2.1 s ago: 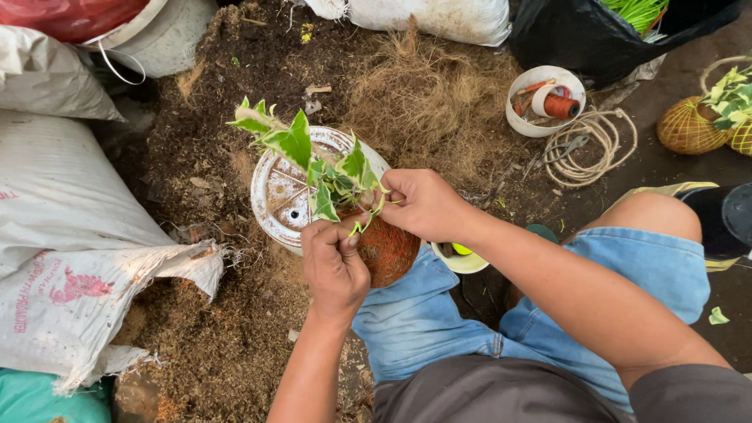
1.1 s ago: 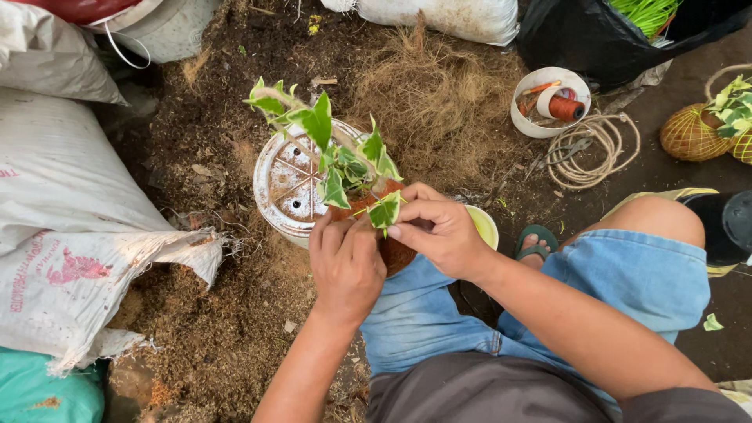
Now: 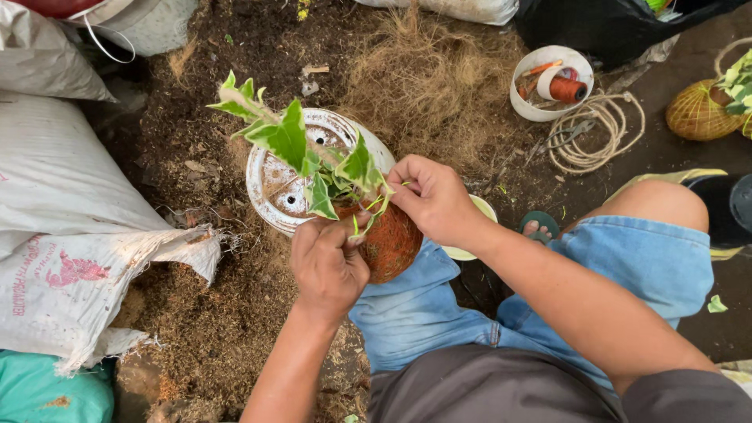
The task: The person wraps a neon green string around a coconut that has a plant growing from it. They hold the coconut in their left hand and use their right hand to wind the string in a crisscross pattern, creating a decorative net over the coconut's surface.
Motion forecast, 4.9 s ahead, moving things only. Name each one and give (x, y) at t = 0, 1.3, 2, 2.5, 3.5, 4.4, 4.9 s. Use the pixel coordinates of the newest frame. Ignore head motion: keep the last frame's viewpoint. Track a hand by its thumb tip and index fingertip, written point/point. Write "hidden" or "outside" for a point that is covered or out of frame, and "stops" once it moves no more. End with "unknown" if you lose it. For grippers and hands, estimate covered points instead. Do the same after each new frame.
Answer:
left hand: (349, 229)/(349, 230) (366, 237)/(371, 217) (363, 231)/(362, 215) (367, 231)/(369, 213) (377, 237)/(367, 222) (370, 245)/(365, 239) (364, 243)/(361, 245)
right hand: (386, 189)/(388, 189) (403, 247)/(388, 245) (384, 212)/(382, 209) (390, 215)/(386, 198) (388, 224)/(385, 226) (394, 177)/(388, 176) (395, 181)/(391, 169)

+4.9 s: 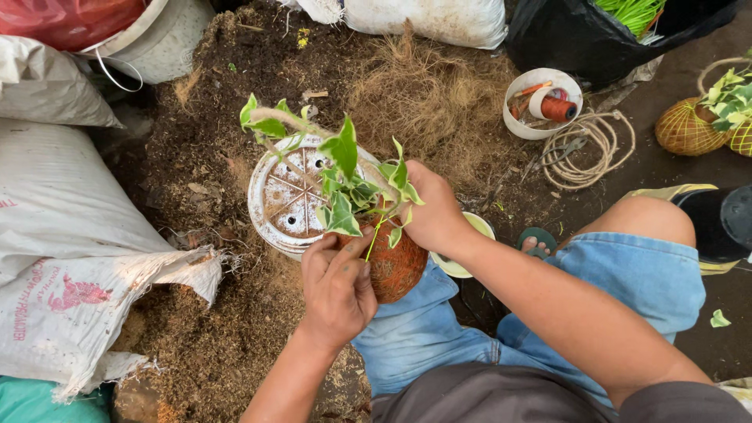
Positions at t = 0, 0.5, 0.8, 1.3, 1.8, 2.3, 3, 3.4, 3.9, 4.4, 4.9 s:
brown coconut fibre ball with ivy plant and hoop: (389, 256) (388, 259) (392, 261) (391, 262) (377, 260) (317, 235) (352, 227) (362, 238) (345, 247) (354, 240) (364, 244)
neon green string: (376, 233) (382, 226) (381, 231) (381, 234) (361, 238) (342, 224) (350, 240) (360, 261) (338, 267) (366, 254) (389, 328)
left hand: (365, 256)/(361, 258) (342, 245)/(343, 251) (351, 250)/(351, 255) (349, 251)/(352, 255) (317, 257)/(311, 246) (257, 250)/(292, 219) (289, 229)/(314, 198) (314, 240)/(318, 213) (285, 236)/(305, 221) (308, 218)/(311, 210) (326, 219)/(323, 212)
right hand: (394, 196)/(391, 184) (393, 201)/(416, 197) (396, 196)/(428, 204) (399, 192)/(428, 206) (396, 203)/(385, 199) (382, 219)/(361, 198) (393, 263)/(387, 177) (393, 268)/(384, 189) (374, 266)/(368, 199) (391, 296)/(406, 235) outside

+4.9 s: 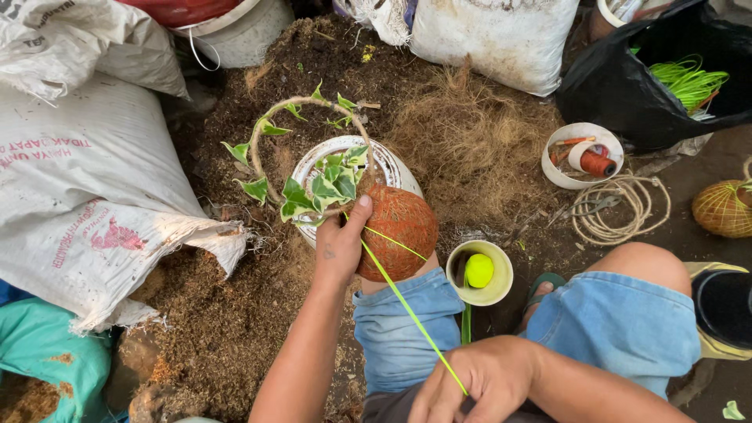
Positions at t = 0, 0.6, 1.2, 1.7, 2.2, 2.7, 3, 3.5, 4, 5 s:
brown coconut fibre ball with ivy plant and hoop: (394, 233) (393, 233) (374, 234) (368, 235) (377, 231) (383, 226) (383, 227) (379, 226) (385, 224) (378, 223)
neon green string: (405, 305) (418, 252) (408, 254) (382, 249) (381, 241) (393, 248) (404, 248) (412, 251) (413, 262) (406, 250)
left hand: (365, 200)/(362, 197) (362, 207)/(360, 207) (326, 205)/(339, 198) (318, 207)/(340, 199) (327, 204)/(352, 203) (391, 253)/(367, 208) (385, 249)/(374, 209) (383, 251)/(366, 208) (384, 255)/(369, 213) (393, 255)/(363, 203)
right hand: outside (468, 267)/(462, 258) (470, 269)/(478, 277) (420, 243)/(420, 222) (413, 236)/(442, 241) (408, 246)/(422, 219) (435, 253)/(441, 251) (453, 255)/(463, 259) (466, 275)/(477, 285) (445, 253)/(455, 260)

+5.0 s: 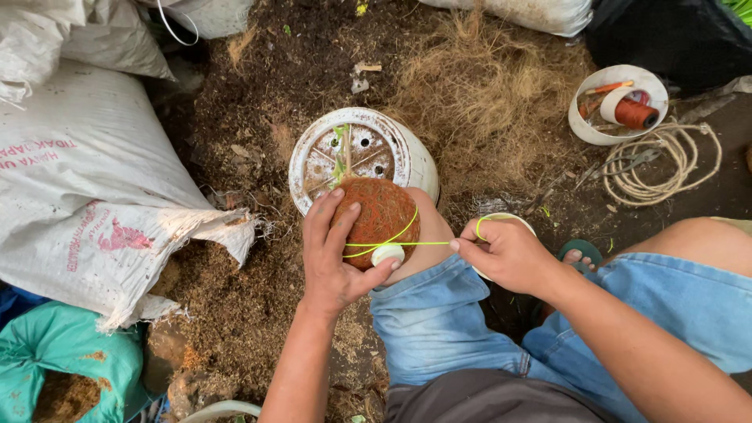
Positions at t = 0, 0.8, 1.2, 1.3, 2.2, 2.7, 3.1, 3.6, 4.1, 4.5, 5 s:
brown coconut fibre ball with ivy plant and hoop: (376, 222) (375, 218) (374, 222) (373, 225) (403, 223) (390, 223) (395, 224) (384, 232) (386, 225) (383, 229) (378, 243)
neon green string: (411, 243) (407, 233) (398, 231) (396, 232) (419, 223) (412, 227) (413, 233) (403, 231) (435, 218) (435, 238) (432, 263)
left hand: (396, 255)/(356, 204) (392, 254)/(354, 206) (390, 257)/(352, 209) (387, 259)/(347, 212) (366, 265)/(347, 194) (429, 259)/(385, 213) (431, 264)/(386, 219) (401, 264)/(383, 233) (390, 233)/(383, 224) (393, 241)/(390, 230) (377, 261)/(374, 241)
right hand: (455, 245)/(466, 250) (445, 214)/(453, 215) (424, 206)/(419, 201) (413, 209)/(397, 198) (436, 226)/(439, 209) (415, 262)/(422, 243) (435, 240)/(438, 230) (415, 241)/(420, 233) (528, 223)/(489, 204) (518, 233)/(486, 217) (505, 270)/(506, 274)

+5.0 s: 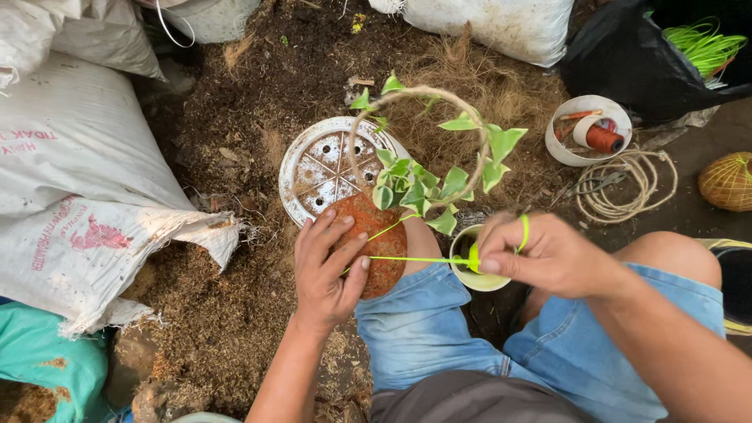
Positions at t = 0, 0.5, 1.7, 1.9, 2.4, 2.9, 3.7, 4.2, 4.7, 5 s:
brown coconut fibre ball with ivy plant and hoop: (364, 241) (372, 234) (395, 250) (388, 247) (383, 243) (384, 244) (365, 246) (376, 240) (365, 242) (361, 243)
neon green string: (417, 260) (399, 238) (399, 249) (386, 250) (378, 232) (376, 242) (381, 233) (386, 235) (377, 255) (390, 259)
left hand: (362, 259)/(360, 239) (390, 265)/(374, 234) (406, 278)/(365, 205) (418, 260)/(353, 201) (397, 249)/(357, 193) (402, 254)/(353, 196) (357, 266)/(340, 234) (348, 208)/(338, 186) (355, 228)/(343, 211) (337, 234)/(328, 208)
right hand: (486, 265)/(486, 270) (460, 203)/(457, 205) (440, 220)/(433, 208) (425, 224)/(420, 209) (454, 198)/(448, 187) (460, 209)/(464, 203) (402, 220)/(399, 209) (417, 232)/(423, 230) (409, 256)/(426, 257) (460, 273)/(482, 285)

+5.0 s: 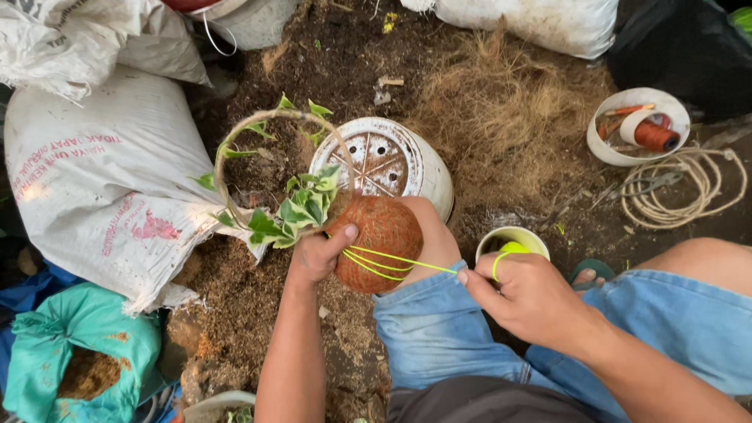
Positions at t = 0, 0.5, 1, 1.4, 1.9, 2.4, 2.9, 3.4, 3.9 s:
brown coconut fibre ball with ivy plant and hoop: (377, 242) (370, 244) (388, 229) (376, 235) (386, 229) stops
neon green string: (397, 261) (381, 258) (382, 249) (368, 258) (406, 257) (411, 254) (407, 250) (404, 249) (406, 242)
left hand: (352, 233)/(349, 207) (338, 229)/(342, 200) (335, 198)/(376, 177) (329, 249)/(314, 241) (394, 232)/(382, 198) (383, 233)/(367, 195) (373, 230)/(361, 196) (367, 228)/(357, 196) (367, 230)/(353, 187)
right hand: (466, 280)/(489, 294) (429, 259)/(435, 267) (426, 255)/(438, 267) (400, 259)/(415, 268) (434, 269)/(441, 269) (449, 267)/(453, 267) (448, 252)/(459, 260) (440, 247)/(448, 249) (439, 235)/(443, 236)

